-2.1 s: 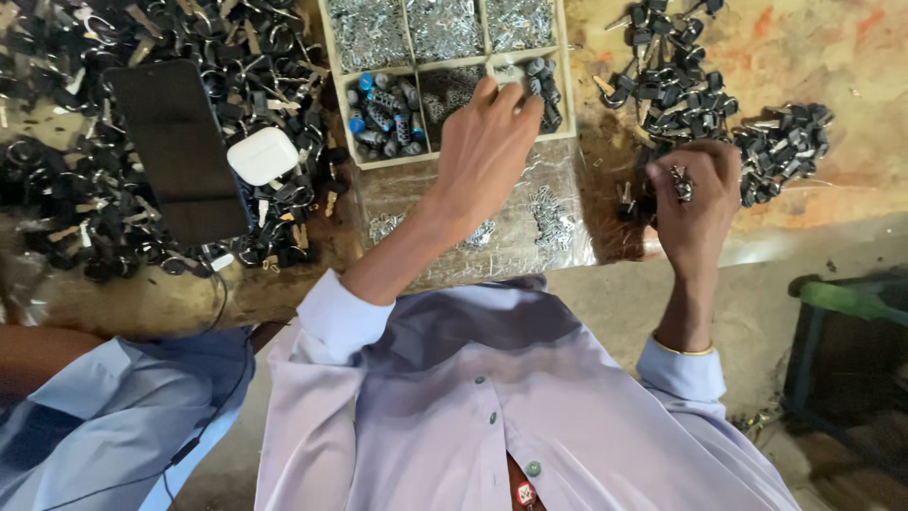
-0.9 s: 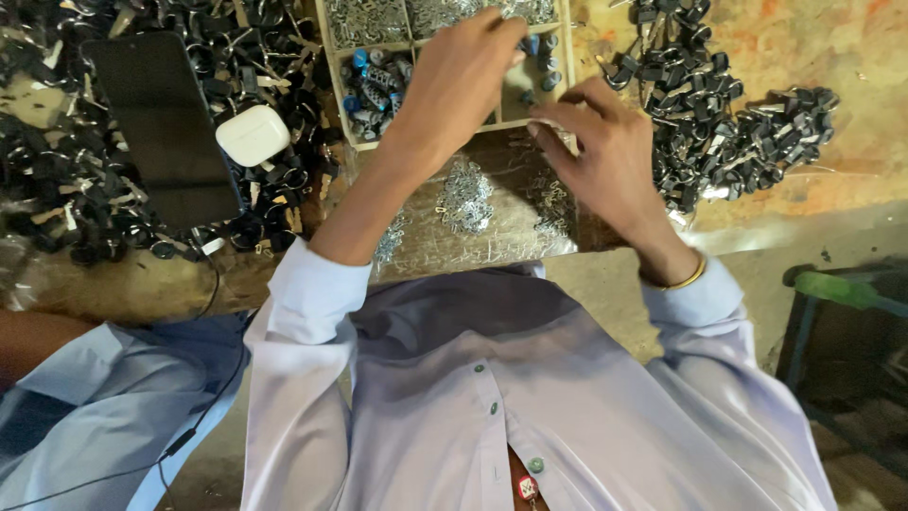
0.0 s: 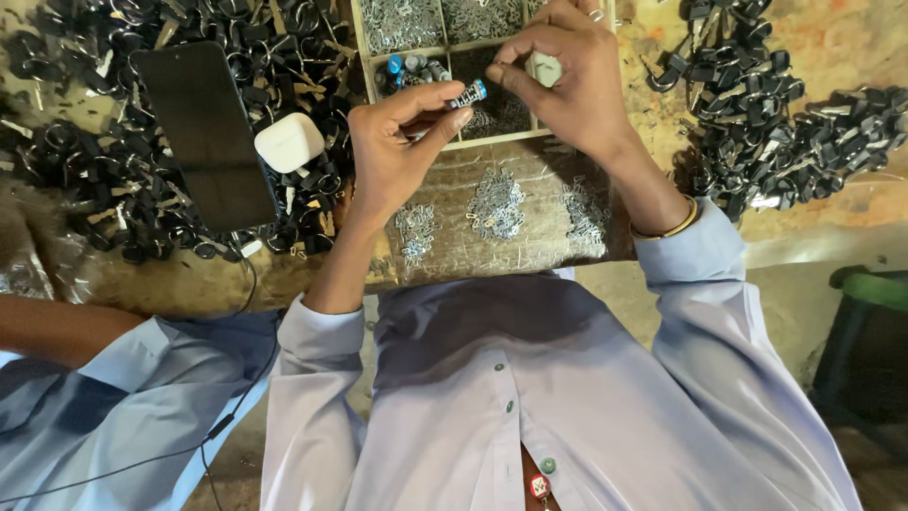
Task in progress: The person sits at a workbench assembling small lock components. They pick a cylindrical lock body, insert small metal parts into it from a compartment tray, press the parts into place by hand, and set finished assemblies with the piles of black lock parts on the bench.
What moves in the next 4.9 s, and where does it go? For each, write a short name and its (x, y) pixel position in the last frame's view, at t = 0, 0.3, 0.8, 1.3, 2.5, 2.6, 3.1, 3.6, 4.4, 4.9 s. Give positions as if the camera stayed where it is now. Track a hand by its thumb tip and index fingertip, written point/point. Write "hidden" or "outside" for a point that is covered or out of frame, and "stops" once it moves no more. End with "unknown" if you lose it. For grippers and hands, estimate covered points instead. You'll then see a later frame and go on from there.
right hand: (494, 66)/(501, 57) (482, 84)/(475, 77) (483, 91)/(475, 83) (476, 93)/(472, 84) (500, 77)/(504, 65) (493, 87)/(496, 77) (479, 105)/(471, 98) (491, 103)/(499, 89) (506, 95)/(497, 74) (504, 80)/(508, 69)

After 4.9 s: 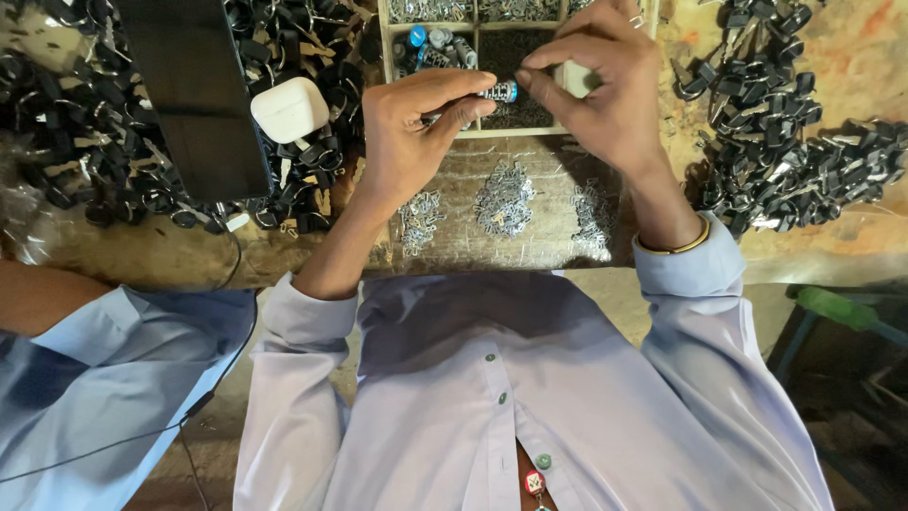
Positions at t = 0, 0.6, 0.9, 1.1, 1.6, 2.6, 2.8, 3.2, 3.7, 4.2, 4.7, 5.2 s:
blue-capped metal lock cylinder: (498, 92) (493, 98) (490, 103) (493, 101) (496, 107) (493, 98) (499, 95) (495, 97) (499, 91) (492, 91) (477, 219) (448, 289)
left hand: (487, 103)/(488, 76) (485, 105)/(482, 88) (489, 108)/(483, 92) (488, 107)/(483, 90) (489, 113)/(487, 98) (484, 108)/(480, 91) (485, 108)/(481, 91) (485, 106)/(481, 91) (485, 105)/(479, 89) (480, 105)/(471, 89) (467, 230)/(456, 219) (446, 296)/(437, 280)
right hand: (529, 73)/(536, 62) (504, 97)/(497, 84) (506, 103)/(497, 89) (506, 98)/(496, 86) (515, 102)/(508, 94) (518, 90)/(501, 80) (526, 74)/(529, 53) (514, 89)/(505, 82) (543, 81)/(512, 66) (614, 150)/(620, 147) (584, 186)/(588, 172) (466, 264)/(474, 230)

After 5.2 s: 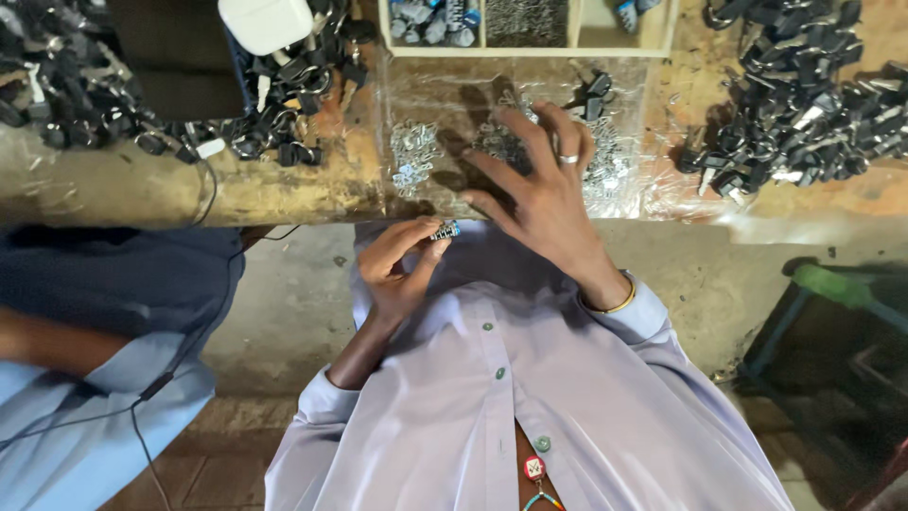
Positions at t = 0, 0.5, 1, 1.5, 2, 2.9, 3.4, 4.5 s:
blue-capped metal lock cylinder: (444, 231) (452, 220) (476, 211) (487, 216) (479, 215) (481, 211) (484, 212) (428, 207)
left hand: (441, 239)/(432, 221) (449, 230)/(440, 215) (469, 223)/(465, 204) (476, 227)/(473, 212) (472, 227)/(466, 211) (473, 224)/(468, 206) (474, 225)/(470, 206) (424, 221)/(413, 208)
right hand: (464, 202)/(474, 164) (493, 242)/(485, 227) (501, 214)/(501, 195) (522, 208)/(521, 188) (535, 208)/(583, 149) (500, 215)/(503, 204) (497, 220)/(504, 206) (457, 205)/(464, 156)

